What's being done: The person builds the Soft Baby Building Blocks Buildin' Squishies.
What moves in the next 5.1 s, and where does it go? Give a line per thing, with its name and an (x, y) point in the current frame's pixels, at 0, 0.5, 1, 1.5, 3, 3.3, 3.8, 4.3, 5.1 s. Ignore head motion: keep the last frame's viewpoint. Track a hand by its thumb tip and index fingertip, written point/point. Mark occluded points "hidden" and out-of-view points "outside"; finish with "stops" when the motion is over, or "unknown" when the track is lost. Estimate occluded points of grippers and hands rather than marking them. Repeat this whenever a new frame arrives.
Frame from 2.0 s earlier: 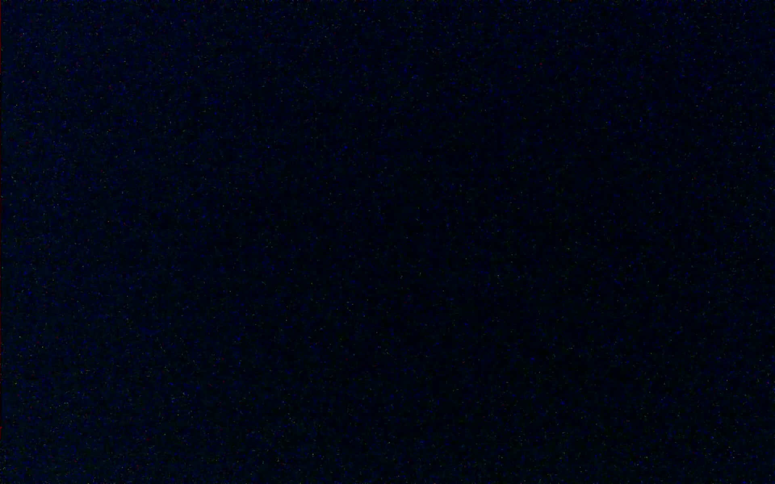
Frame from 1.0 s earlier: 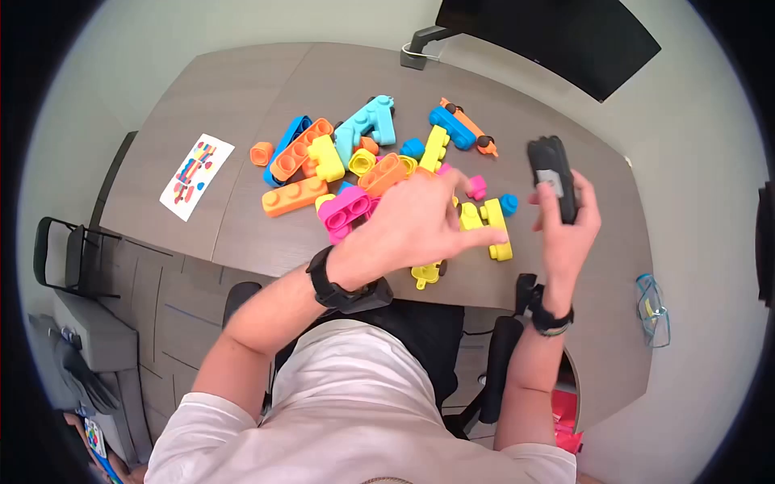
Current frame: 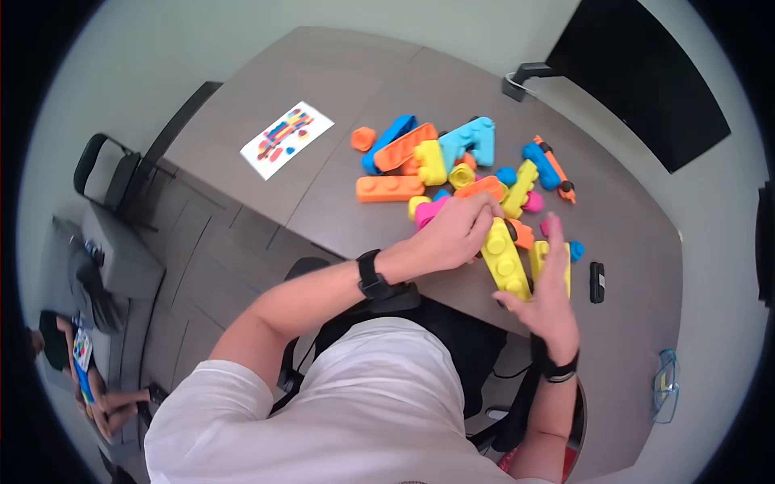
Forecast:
yellow wheeled base: (505, 259) (385, 248) (406, 224) (440, 231) stops
small pink block: (441, 231) (441, 231) (441, 231) (441, 231) (400, 209) (402, 211) (406, 210) (409, 210) (414, 210)
long pink block: (493, 226) (493, 226) (493, 226) (493, 226) (493, 226) (493, 226) (500, 230) (531, 225) (473, 251)
pink two-stud block: (430, 213) (430, 213) (444, 212) (461, 194) (538, 246) (526, 233) stops
left hand: (492, 207)/(497, 216) (372, 193)/(374, 207) (425, 196)/(419, 187) (445, 193)/(440, 178) (397, 210)/(407, 193) (399, 213)/(405, 195) (405, 216)/(410, 201) (408, 215)/(414, 201) (453, 251)/(471, 189)
right hand: (506, 282)/(553, 216) (397, 271)/(396, 226) (409, 250)/(404, 215) (470, 239)/(488, 210) (536, 256)/(551, 238) (531, 245)/(536, 218) (498, 235)/(511, 216) (544, 220)/(551, 214) (483, 251)/(463, 251)

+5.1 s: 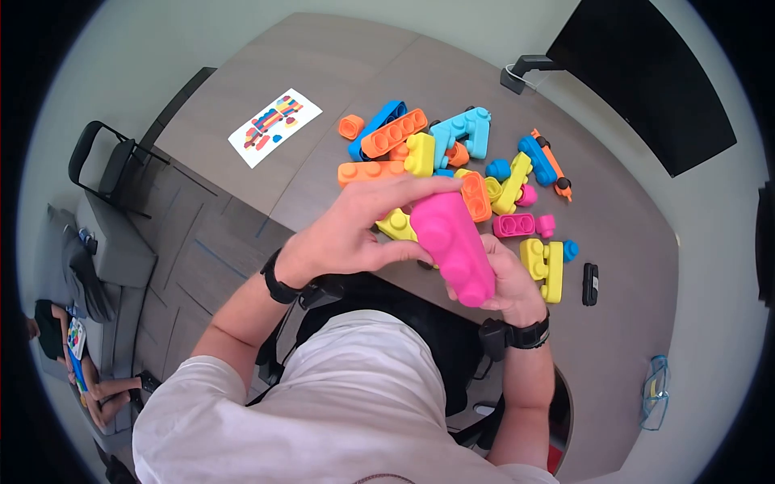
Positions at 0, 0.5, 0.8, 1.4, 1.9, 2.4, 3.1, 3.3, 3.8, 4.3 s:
yellow wheeled base: (400, 226) (400, 226) (400, 226) (402, 242) (403, 243) (411, 249) stops
long pink block: (453, 247) (453, 215) (452, 207) (417, 232) (418, 237) stops
small yellow block: (411, 192) (411, 192) (411, 192) (411, 192) (411, 192) (411, 192) (415, 187) (417, 212) (414, 221) (410, 220)
left hand: (429, 256)/(446, 179) (424, 224)/(422, 168) (425, 214)/(414, 175) (390, 219)/(402, 200) (383, 206)/(397, 181) (412, 190)/(398, 175) (404, 185)/(406, 170) (403, 200)/(416, 184) (400, 216)/(418, 204) (398, 214)/(414, 203)
right hand: (465, 247)/(442, 250) (504, 210)/(460, 222) (468, 222)/(482, 202) (424, 254)/(441, 223) (430, 257)/(447, 233) (493, 227)/(511, 215) (548, 215)/(561, 213) (538, 216)/(551, 213) (502, 180)/(516, 174) (476, 142)/(496, 133)

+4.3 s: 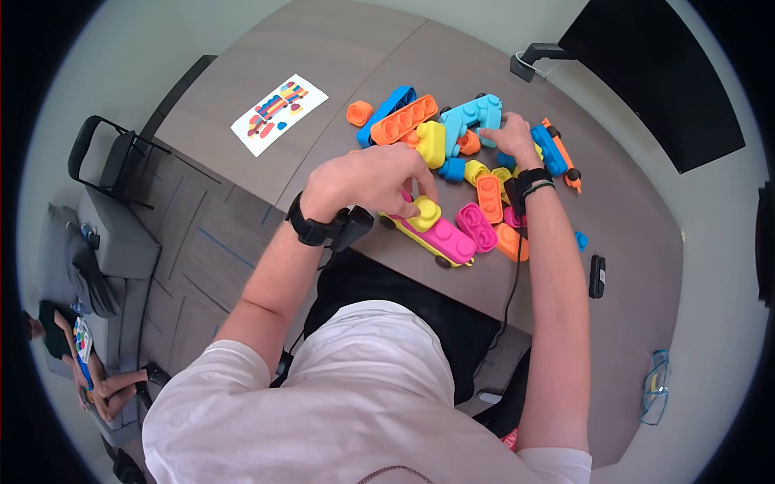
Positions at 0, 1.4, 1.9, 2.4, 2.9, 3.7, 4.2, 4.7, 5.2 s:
light blue two-stud block: (490, 123) (452, 234) (450, 234) (449, 235) (451, 236) (456, 238) (452, 235) (459, 239) (459, 239)
small orange block: (360, 114) (360, 114) (360, 114) (360, 114) (360, 114) (361, 112) (361, 109) (482, 202) (516, 196)
left hand: (410, 208)/(426, 195) (410, 213)/(422, 200) (411, 216)/(421, 201) (410, 214)/(420, 201) (417, 227)/(425, 199) (357, 113)/(358, 102) (357, 105)/(350, 98) (469, 178)/(472, 168) (413, 139)/(422, 125)
right hand: (485, 128)/(504, 118) (446, 247)/(465, 230) (444, 247)/(464, 229) (445, 251)/(465, 232) (447, 254)/(467, 228) (452, 257)/(471, 232) (444, 255)/(468, 229) (473, 214)/(500, 171) (498, 206)/(527, 180)

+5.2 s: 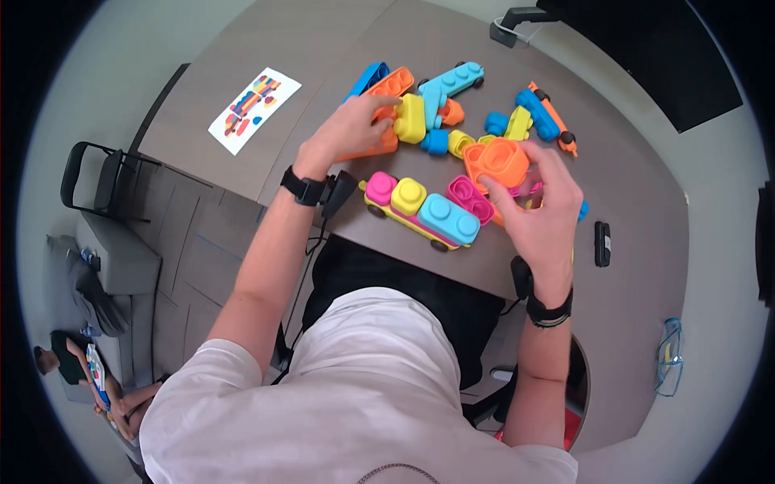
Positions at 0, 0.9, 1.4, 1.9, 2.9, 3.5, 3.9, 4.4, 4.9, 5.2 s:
yellow wheeled base: (409, 225) (409, 225) (409, 225) (409, 225) (409, 225) (426, 237) (426, 233) (432, 251) (424, 238) (412, 224)
small pink block: (381, 188) (381, 188) (381, 188) (381, 188) (381, 188) (391, 201) (382, 197) (301, 147) stops
long pink block: (423, 226) (423, 226) (423, 226) (423, 226) (423, 226) (436, 236) (435, 234) (441, 248) (440, 243) (426, 228)
small yellow block: (408, 196) (408, 196) (408, 196) (408, 196) (408, 196) (427, 210) (433, 209) (372, 172) stops
light blue two-stud block: (449, 219) (449, 219) (449, 219) (449, 219) (449, 219) (450, 235) (449, 234) (454, 246) (444, 236) (434, 222)
small orange block: (504, 163) (477, 223) (467, 219) (465, 221) (456, 215) (478, 225) (473, 222) (479, 235) (455, 216) (446, 202)
small orange block: (386, 116) (389, 108) (436, 201) (446, 211) (427, 201) (451, 214) (443, 209) (447, 226) (426, 203) (417, 192)
light blue wheeled base: (454, 81) (454, 81) (454, 81) (454, 81) (454, 81) (458, 80) (471, 73) (519, 200) (501, 264) (490, 252)
left hand: (388, 117)/(396, 101) (387, 106)/(393, 88) (426, 200)/(475, 166) (435, 209)/(461, 201) (352, 114)/(348, 96) (450, 80)/(442, 62) (457, 82)/(451, 62) (489, 216)/(541, 143) (424, 227)/(445, 190) (415, 214)/(432, 178)
right hand: (484, 177)/(514, 145) (467, 234)/(487, 203) (454, 232)/(476, 208) (452, 233)/(467, 203) (443, 229)/(463, 203) (466, 239)/(485, 211) (464, 245)/(490, 193) (523, 243)/(554, 167) (510, 292)/(520, 250) (495, 280)/(508, 237)

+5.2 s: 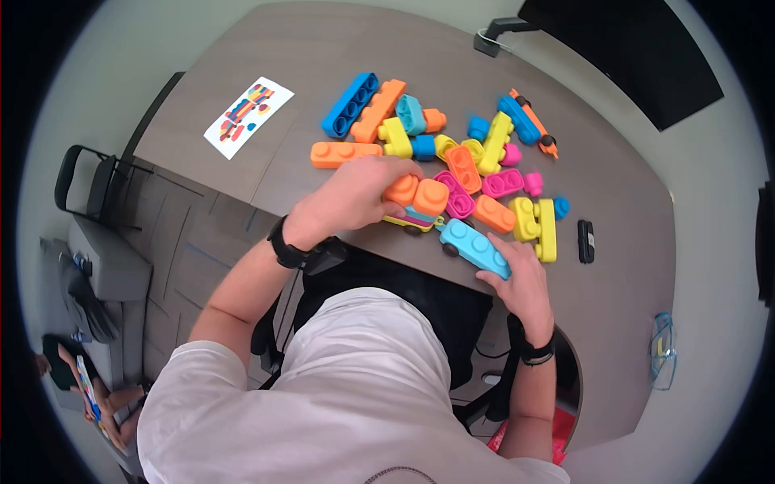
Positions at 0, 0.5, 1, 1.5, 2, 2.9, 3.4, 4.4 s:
yellow wheeled base: (398, 223) (352, 195) (341, 185) stops
long pink block: (412, 221) (357, 189) (347, 177) hidden hidden hidden (328, 172) (328, 172)
light blue two-stud block: (419, 217) (371, 181) (358, 172) hidden hidden hidden (341, 170) (341, 170)
small orange block: (430, 197) (384, 163) (367, 153) hidden hidden hidden hidden (363, 157)
small orange block: (402, 189) (359, 157) (341, 147) hidden hidden hidden (341, 150) (341, 150)
light blue wheeled base: (475, 248) (434, 220) (424, 211) (436, 219) stops
small blue block: (478, 128) (478, 128) (478, 128) (478, 128) (477, 128) (421, 151) (421, 193) hidden
long yellow block: (546, 230) (546, 230) (546, 230) (546, 230) (546, 230) (546, 230) (544, 213) (534, 169)
left hand: (401, 211)/(416, 176) (350, 176)/(368, 144) (336, 174)/(353, 139) (400, 160)/(406, 116) (396, 157)/(404, 114) (402, 161)/(424, 127) (398, 177)/(416, 167) (404, 174)/(406, 167)
right hand: (481, 275)/(491, 233) (441, 241)/(448, 204) (435, 234)/(439, 196) (476, 160)/(480, 140) (486, 132)/(472, 115) (531, 161)/(545, 132) (542, 206)/(549, 187) (554, 190)/(565, 161)

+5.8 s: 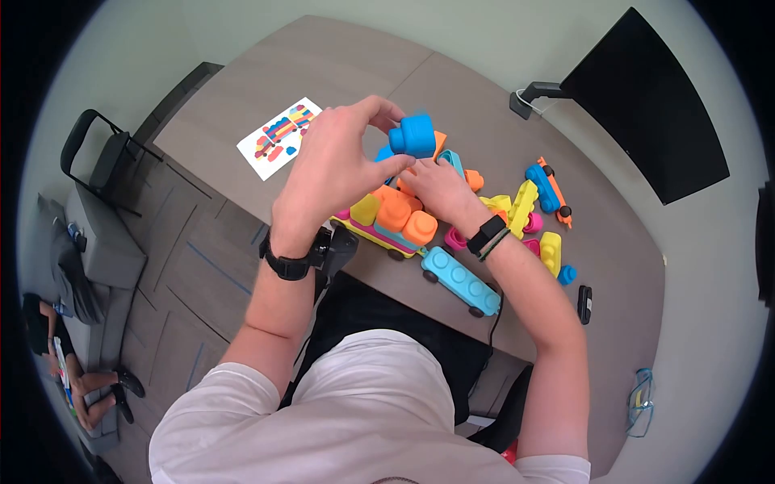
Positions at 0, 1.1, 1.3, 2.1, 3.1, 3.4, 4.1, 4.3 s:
small blue block: (413, 137) (430, 132) (441, 136) (468, 182) (468, 240) (462, 261) stops
long yellow block: (550, 254) (550, 254) (550, 254) (550, 254) (550, 254) (550, 254) (542, 255) (525, 270)
long orange block: (434, 145) (470, 156) (536, 225) (469, 279) (475, 286) stops
left hand: (402, 156)/(392, 116) (425, 156)/(412, 111) (435, 161)/(424, 113) (452, 197)/(456, 156) (449, 246)/(467, 219) (444, 262)/(470, 242) (436, 249)/(458, 238) (434, 245)/(454, 238)
right hand: (422, 185)/(414, 178) (484, 162)/(499, 143) (533, 215)/(559, 187) (431, 270)/(446, 238) (549, 249)/(557, 237) (570, 258)/(581, 249) (542, 267)/(554, 231) (525, 283)/(531, 245)

